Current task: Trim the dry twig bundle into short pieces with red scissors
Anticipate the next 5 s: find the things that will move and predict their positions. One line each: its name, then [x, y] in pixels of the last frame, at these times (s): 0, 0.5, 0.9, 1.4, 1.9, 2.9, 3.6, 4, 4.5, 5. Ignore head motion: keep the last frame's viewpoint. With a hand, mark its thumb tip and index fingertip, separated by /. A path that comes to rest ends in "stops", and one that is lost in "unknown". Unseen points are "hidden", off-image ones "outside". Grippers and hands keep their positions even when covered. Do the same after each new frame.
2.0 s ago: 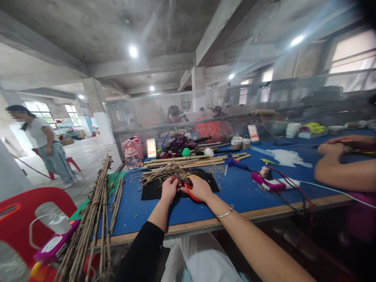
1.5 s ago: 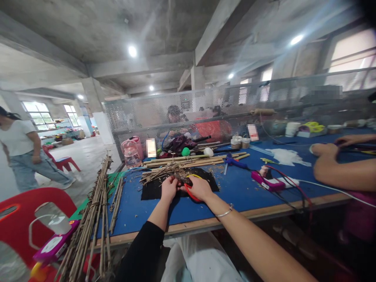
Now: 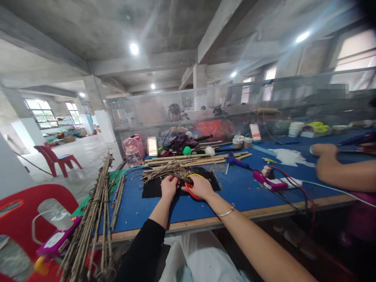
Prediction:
small bunch of dry twigs: [177, 182] [178, 179] [178, 180] [179, 180] [179, 180] [178, 181] [177, 180] [177, 180] [176, 180] [162, 173]
left hand: [178, 178]/[179, 179] [178, 174]/[180, 175] [179, 175]/[180, 177] [180, 175]/[181, 178] [180, 175]/[181, 178] [178, 177]/[181, 180] [177, 176]/[178, 178] [178, 177]/[179, 180] [176, 177]/[179, 180] [164, 173]/[164, 171]

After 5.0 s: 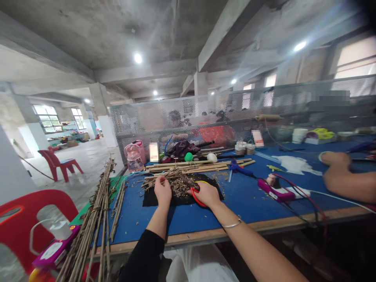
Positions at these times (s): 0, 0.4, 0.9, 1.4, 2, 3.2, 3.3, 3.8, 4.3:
small bunch of dry twigs: hidden [161, 176] [162, 181] [181, 183] [183, 186] stops
left hand: [165, 180]/[165, 178] [160, 179]/[164, 176] [165, 186]/[166, 186] [184, 183]/[183, 182] [187, 190]/[186, 187] stops

